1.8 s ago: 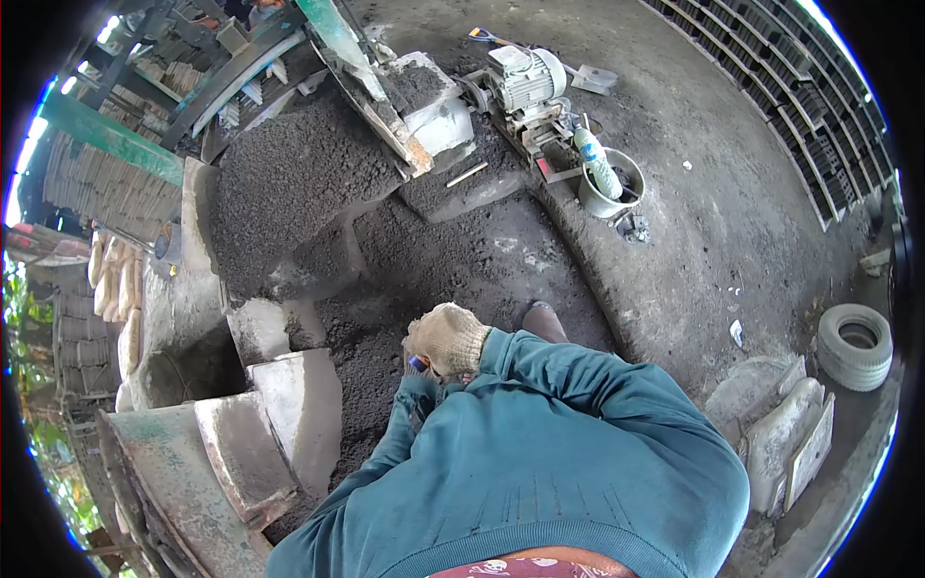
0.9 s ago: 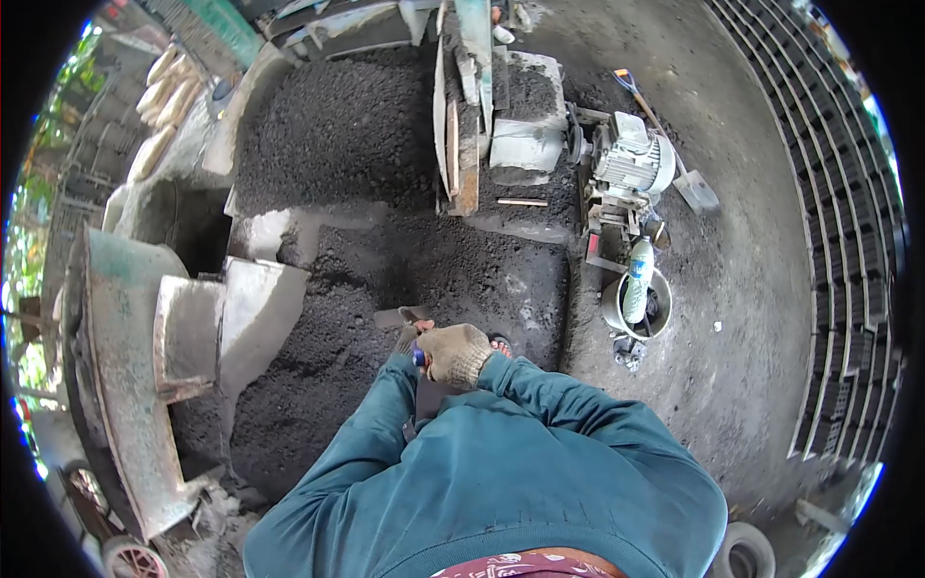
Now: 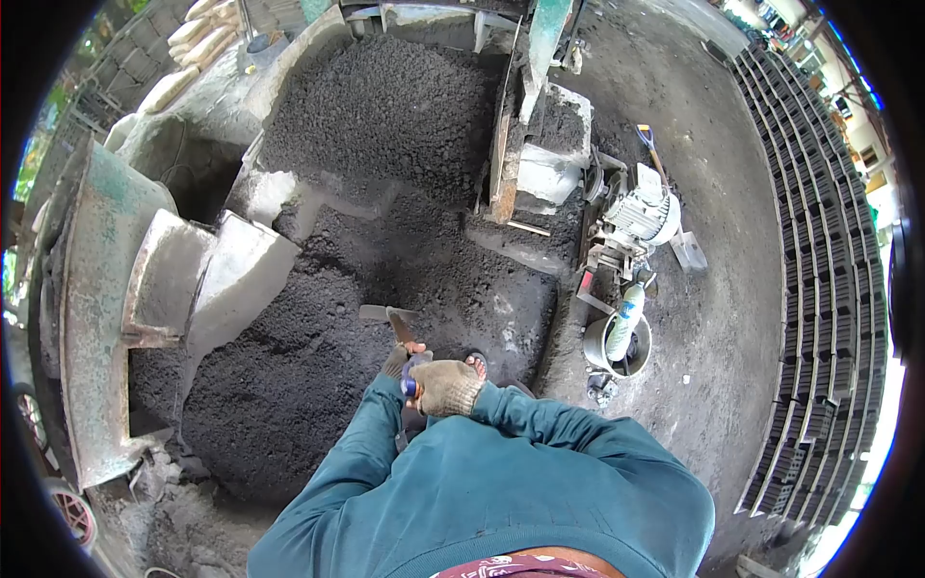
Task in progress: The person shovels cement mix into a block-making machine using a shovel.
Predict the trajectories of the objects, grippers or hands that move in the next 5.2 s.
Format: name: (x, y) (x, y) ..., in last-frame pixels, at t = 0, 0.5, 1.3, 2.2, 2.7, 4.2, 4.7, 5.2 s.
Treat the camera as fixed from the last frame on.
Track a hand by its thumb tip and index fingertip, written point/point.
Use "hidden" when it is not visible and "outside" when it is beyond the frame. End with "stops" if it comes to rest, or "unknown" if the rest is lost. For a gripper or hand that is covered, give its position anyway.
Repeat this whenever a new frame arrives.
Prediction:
wooden-shafted shovel with blue D-grip: (406, 344) (383, 356) (395, 420) (396, 294) (360, 170) (375, 210) (353, 357) (217, 129)
left hand: (421, 344)/(428, 350) (409, 348)/(414, 356) (365, 354)/(370, 363) (400, 267)/(399, 268) (398, 113)/(390, 123) (427, 113)/(427, 127) (316, 286)/(391, 351) (294, 104)/(330, 106)
right hand: (413, 402)/(422, 388) (388, 409)/(396, 395) (488, 532)/(496, 502) (471, 525)/(463, 523) (367, 382)/(369, 369) (370, 466)/(392, 448) unknown

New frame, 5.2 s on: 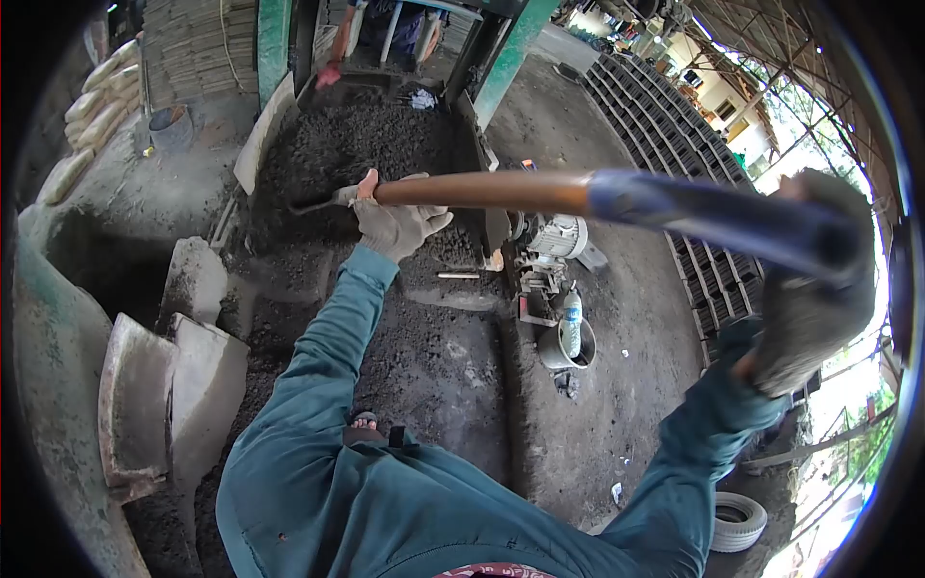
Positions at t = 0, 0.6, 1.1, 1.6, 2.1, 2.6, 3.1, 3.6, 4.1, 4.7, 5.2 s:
wooden-shafted shovel with blue D-grip: (477, 191) (447, 275) (441, 487) (484, 559) (441, 521) (482, 429) (407, 408) (407, 429) (408, 404) (369, 358) (381, 412)
left hand: (375, 175)/(427, 180) (481, 272)/(484, 273) (390, 504)/(401, 503) (451, 564)/(457, 556) (413, 518)/(418, 513) (493, 418)/(498, 424) (398, 398)/(400, 403) (425, 410)/(428, 415) (429, 384)/(433, 390) (366, 352)/(370, 354) (372, 402)/(377, 407)
right hand: (785, 197)/(801, 192) (594, 382)/(590, 378) (523, 400)/(519, 392) (532, 537)/(507, 525) (538, 458)/(525, 448) (593, 431)/(593, 431) (481, 412)/(483, 411) (518, 446)/(518, 445) (525, 410)/(526, 410) (456, 349)/(457, 348) (478, 413)/(475, 407)

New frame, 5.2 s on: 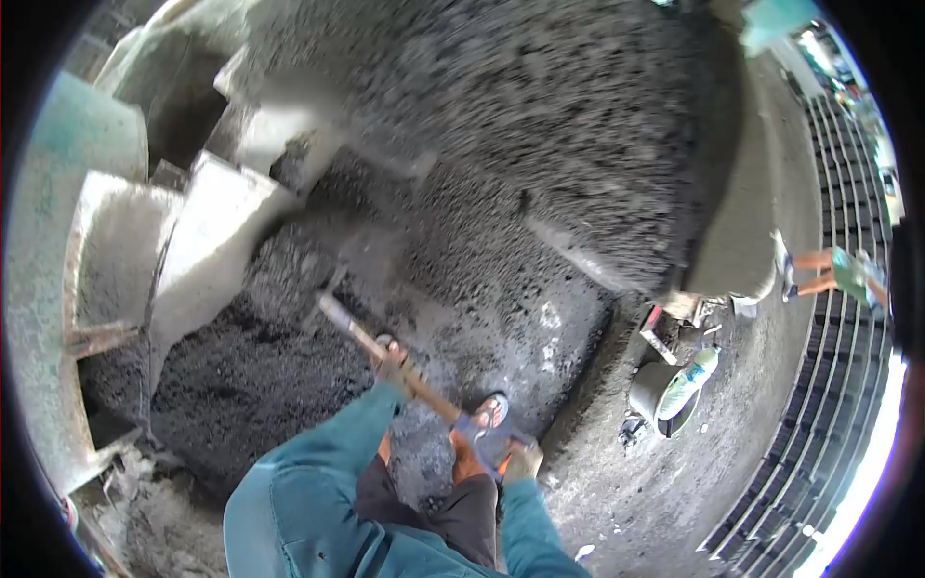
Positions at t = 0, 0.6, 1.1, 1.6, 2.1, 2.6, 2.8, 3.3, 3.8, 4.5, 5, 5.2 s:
wooden-shafted shovel with blue D-grip: (399, 371) (381, 373) (490, 409) (402, 223) (407, 364) (442, 404) (440, 428) (434, 271) (454, 228) (478, 513) (491, 324) (487, 293)
left hand: (399, 348)/(401, 358) (430, 415)/(429, 423) (510, 405)/(513, 414) (408, 214)/(415, 216) (417, 349)/(425, 364) (478, 455)/(469, 445) (460, 437)/(460, 442) (448, 221)/(447, 237) (481, 225)/(478, 235) (476, 513)/(476, 521) (457, 313)/(452, 325) (391, 288)/(392, 305)
right hand: (512, 445)/(514, 434) (528, 463)/(524, 466) (583, 512)/(583, 515) (485, 262)/(485, 271) (549, 467)/(552, 463) (552, 509)/(549, 507) (578, 512)/(576, 511) (511, 472)/(517, 465) (501, 387)/(500, 377) outside (485, 400)/(482, 394) (460, 369)/(456, 368)

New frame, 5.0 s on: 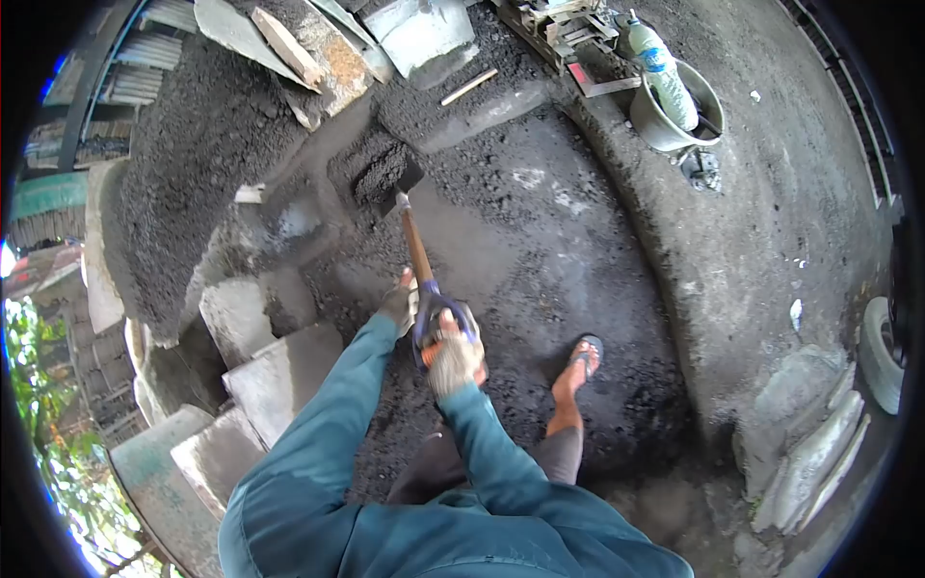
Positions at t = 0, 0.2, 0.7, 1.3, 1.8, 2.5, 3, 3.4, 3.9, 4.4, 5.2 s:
wooden-shafted shovel with blue D-grip: (418, 254) (414, 235) (488, 328) (564, 434) (474, 481) (498, 523) outside (546, 565) (615, 535) (531, 520) outside
left hand: (409, 273)/(424, 282) (369, 310)/(385, 318) (486, 304)/(494, 316) (597, 431)/(595, 433) (461, 453)/(470, 458) (463, 528)/(476, 528) outside (652, 571)/(654, 569) (695, 550)/(695, 538) (642, 562)/(639, 551) outside
right hand: (453, 311)/(452, 308) (470, 301)/(468, 303) (552, 434)/(556, 429) (698, 494)/(696, 493) (692, 429)/(690, 424) (462, 517)/(487, 516) (470, 493)/(474, 487) (506, 551)/(504, 550) (602, 545)/(606, 546) (512, 512)/(516, 511) (85, 466)/(96, 475)

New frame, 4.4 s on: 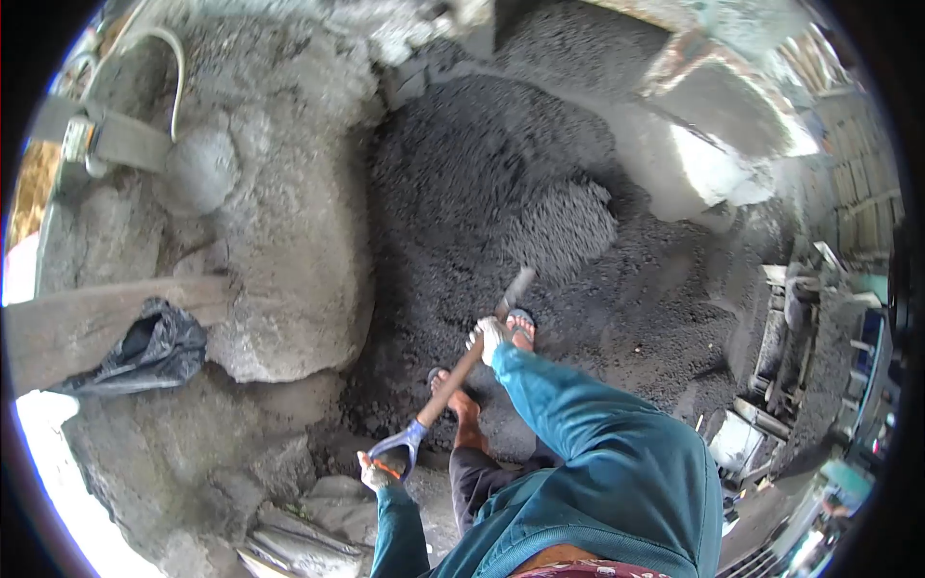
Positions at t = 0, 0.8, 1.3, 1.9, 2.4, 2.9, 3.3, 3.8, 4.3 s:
wooden-shafted shovel with blue D-grip: (477, 351) (879, 396) (755, 446) (551, 497) (535, 502) (537, 470) (478, 451) (495, 461) (580, 489)
right hand: (481, 319)/(482, 325) (882, 378)/(878, 379) (790, 438)/(783, 437) (528, 494)/(512, 497) (662, 526)/(663, 504) (632, 504)/(631, 503) (556, 466)/(560, 466) (592, 465)/(593, 459) (658, 492)/(661, 498)

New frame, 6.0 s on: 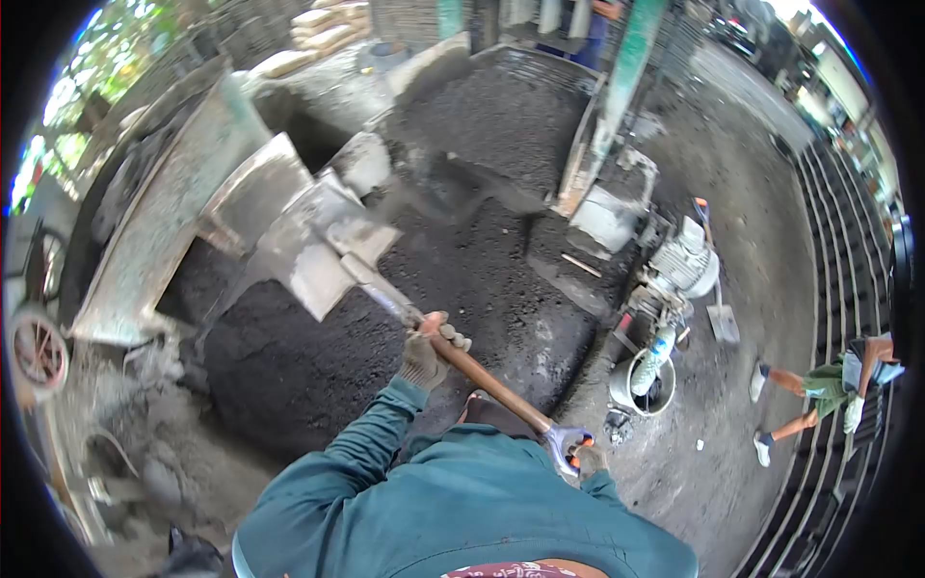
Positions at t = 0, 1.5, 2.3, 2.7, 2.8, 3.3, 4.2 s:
wooden-shafted shovel with blue D-grip: (431, 335) (476, 173) (497, 176) (499, 154) (495, 168) (465, 193) (483, 177)
left hand: (436, 317)/(442, 324) (498, 142)/(489, 148) (526, 153)/(521, 154) (531, 114)/(528, 128) (521, 125)/(527, 146) (453, 165)/(500, 202) (472, 133)/(477, 146)
right hand: (574, 448)/(572, 449) (472, 395)/(473, 393) (438, 350)/(439, 353) (464, 382)/(493, 391) (487, 460)/(530, 479) unknown

